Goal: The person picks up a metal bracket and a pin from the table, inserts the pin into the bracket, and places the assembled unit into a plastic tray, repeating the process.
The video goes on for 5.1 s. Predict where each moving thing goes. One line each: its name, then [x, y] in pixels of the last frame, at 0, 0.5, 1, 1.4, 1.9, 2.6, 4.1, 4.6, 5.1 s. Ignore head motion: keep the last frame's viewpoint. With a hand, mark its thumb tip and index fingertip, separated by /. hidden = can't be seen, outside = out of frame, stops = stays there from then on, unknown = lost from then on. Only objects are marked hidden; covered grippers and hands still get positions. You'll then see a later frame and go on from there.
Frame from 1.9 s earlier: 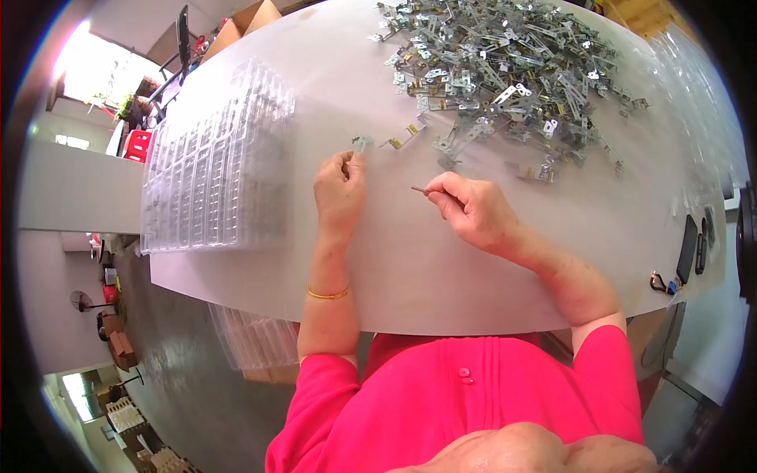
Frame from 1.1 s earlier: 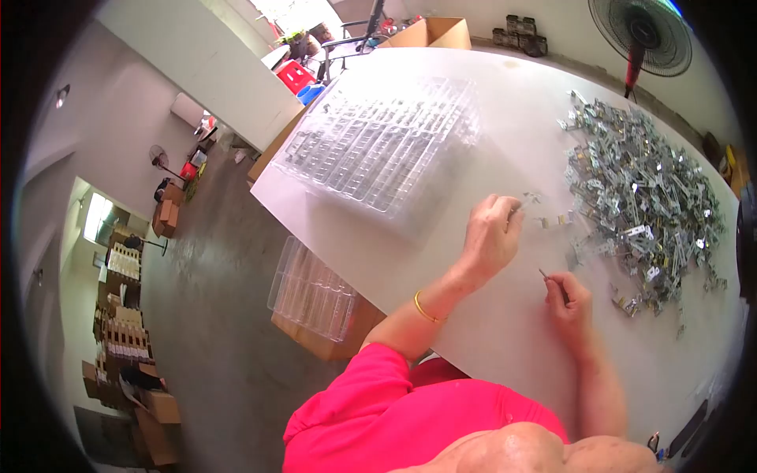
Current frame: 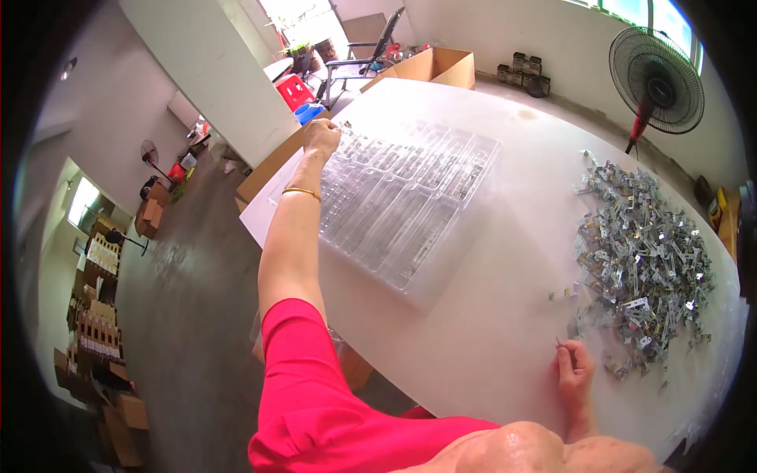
thin metal pin tool: [558, 343] [558, 342] [556, 343] [542, 354] [536, 364] [549, 351] [570, 336] [591, 341] [573, 336]
silver metal bracket: [563, 293] [563, 293] [563, 293] [563, 293] [570, 292] [537, 301] [560, 335] [561, 341] [556, 333]
left hand: [340, 130]/[336, 131] [349, 136]/[344, 136] [327, 127]/[328, 126] [461, 238]/[468, 227] [568, 300]/[571, 280] [546, 296]/[537, 283] [565, 336]/[566, 333] [565, 344]/[566, 341] [565, 320]/[568, 327]
right hand: [561, 349]/[559, 350] [561, 347]/[558, 349] [559, 348]/[557, 350] [545, 360]/[547, 357] [540, 374]/[542, 369] [551, 362]/[552, 359] [569, 349]/[571, 341] [586, 348]/[587, 348] [571, 348]/[571, 347]

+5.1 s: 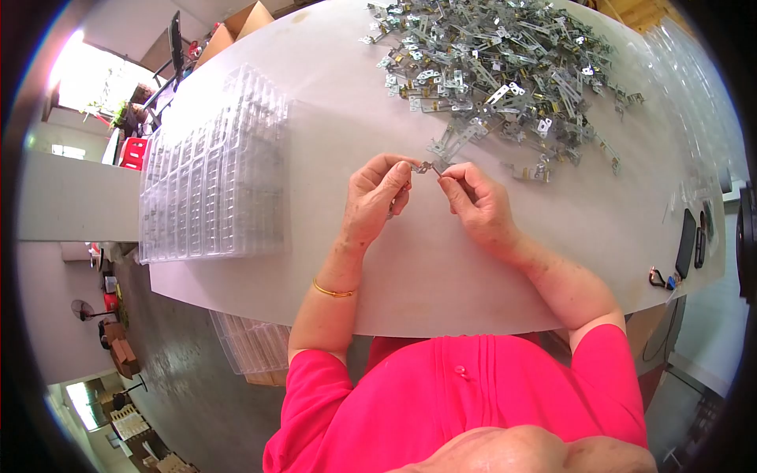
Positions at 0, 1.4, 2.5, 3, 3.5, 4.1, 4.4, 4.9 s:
thin metal pin tool: [436, 171] [430, 188] [433, 179] [438, 174] [434, 182] [437, 171] [436, 173] [431, 173]
silver metal bracket: [408, 181] [417, 198] [416, 185] [421, 181] [421, 190] [412, 177] [411, 181] [428, 195]
left hand: [403, 162]/[418, 166] [419, 173]/[418, 187] [416, 177]/[427, 191] [420, 182]/[419, 194] [436, 194]/[429, 199] [409, 172]/[419, 191] [411, 179]/[417, 196] [431, 200]/[429, 209]
right hand: [444, 185]/[445, 183] [439, 201]/[441, 197] [442, 189]/[442, 187] [442, 191]/[444, 174] [445, 189]/[443, 185] [443, 181]/[443, 183] [443, 182]/[443, 181] [446, 180]/[434, 185]

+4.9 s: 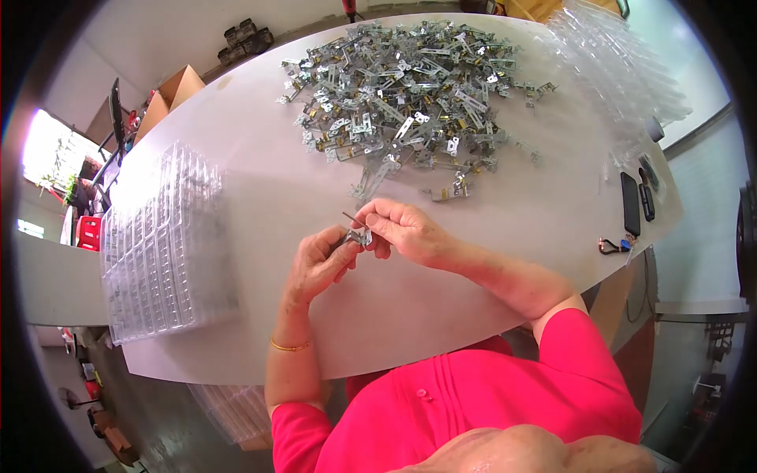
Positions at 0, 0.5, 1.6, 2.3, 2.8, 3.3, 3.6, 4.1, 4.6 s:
thin metal pin tool: [351, 218] [361, 205] [360, 205] [357, 213] [354, 227] [356, 227] [356, 228] [361, 223] [360, 223]
silver metal bracket: [354, 238] [351, 223] [351, 204] [314, 199] [305, 210] [299, 211] [301, 209] [181, 234] [112, 299]
left hand: [356, 242]/[357, 250] [352, 231]/[349, 237] [356, 229]/[348, 215] [321, 213]/[320, 214] [309, 211]/[307, 224] [300, 214]/[286, 220] [304, 216]/[296, 216] [184, 249]/[180, 245] [115, 300]/[115, 304]
right hand: [365, 220]/[356, 227] [369, 212]/[368, 210] [371, 212]/[372, 209] [367, 221]/[371, 219] [363, 234]/[367, 234] stops

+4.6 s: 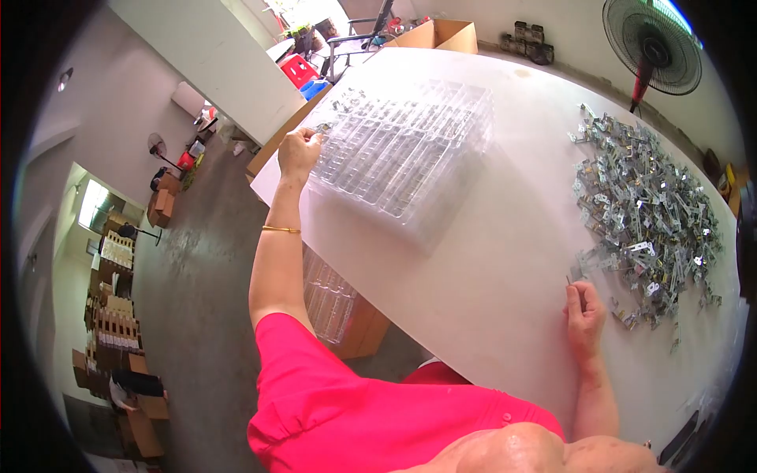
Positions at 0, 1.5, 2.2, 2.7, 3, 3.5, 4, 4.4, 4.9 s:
thin metal pin tool: [569, 281] [549, 306] [581, 291] [597, 275] [591, 275] [585, 274] [587, 275] [589, 274] [583, 273]
silver metal bracket: [588, 261] [588, 261] [578, 254] [555, 257] [551, 267] [550, 263] [547, 276] [543, 263] [549, 264]
left hand: [319, 135]/[314, 137] [582, 259]/[579, 249] [602, 253]/[598, 251] [578, 253]/[575, 262] [573, 265]/[569, 276] [568, 269]/[562, 273] [569, 284]/[563, 281] [567, 255]/[563, 267] [569, 267]/[563, 274]
right hand: [570, 289]/[569, 293] [553, 314]/[555, 312] [578, 303]/[579, 303] [595, 286]/[593, 287] [589, 286]/[588, 286] [585, 284]/[584, 285] [588, 284]/[588, 284] [588, 284]/[588, 286] [582, 284]/[582, 284]

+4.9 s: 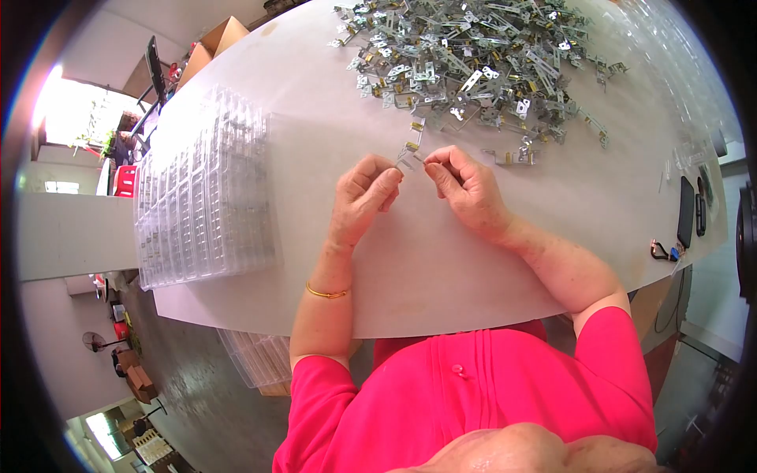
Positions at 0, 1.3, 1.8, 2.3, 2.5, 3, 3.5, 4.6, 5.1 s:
silver metal bracket: [394, 173] [394, 187] [392, 163] [382, 177] [384, 178] [397, 168] [407, 174] [390, 179] [412, 178]
left hand: [394, 170]/[397, 179] [378, 161]/[411, 181] [377, 169]/[401, 145] [374, 159]/[394, 176] [378, 159]/[393, 180] [392, 165]/[399, 188] [409, 177]/[403, 190] [386, 163]/[396, 187] [411, 181]/[407, 193]

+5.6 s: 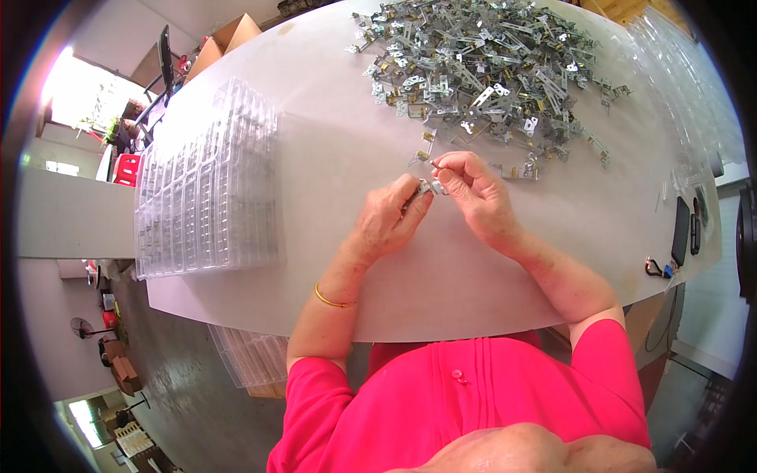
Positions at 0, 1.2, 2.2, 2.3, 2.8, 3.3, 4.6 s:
thin metal pin tool: [435, 166] [431, 167] [424, 178] [424, 180] [424, 178] [423, 179] [432, 176]
silver metal bracket: [425, 189] [418, 161] [357, 157] [354, 160] [350, 154] [353, 153] [152, 170]
left hand: [430, 200]/[414, 203] [420, 182]/[412, 169] [362, 161]/[360, 166] [357, 159]/[351, 161] [353, 161]/[339, 160] [356, 155]/[343, 157] [154, 172]/[152, 177]
right hand: [444, 174]/[439, 171] [447, 174]/[443, 169] [432, 187]/[431, 189] [434, 186]/[433, 188] [434, 187]/[433, 189] [431, 188]/[430, 190] [440, 183]/[438, 185]

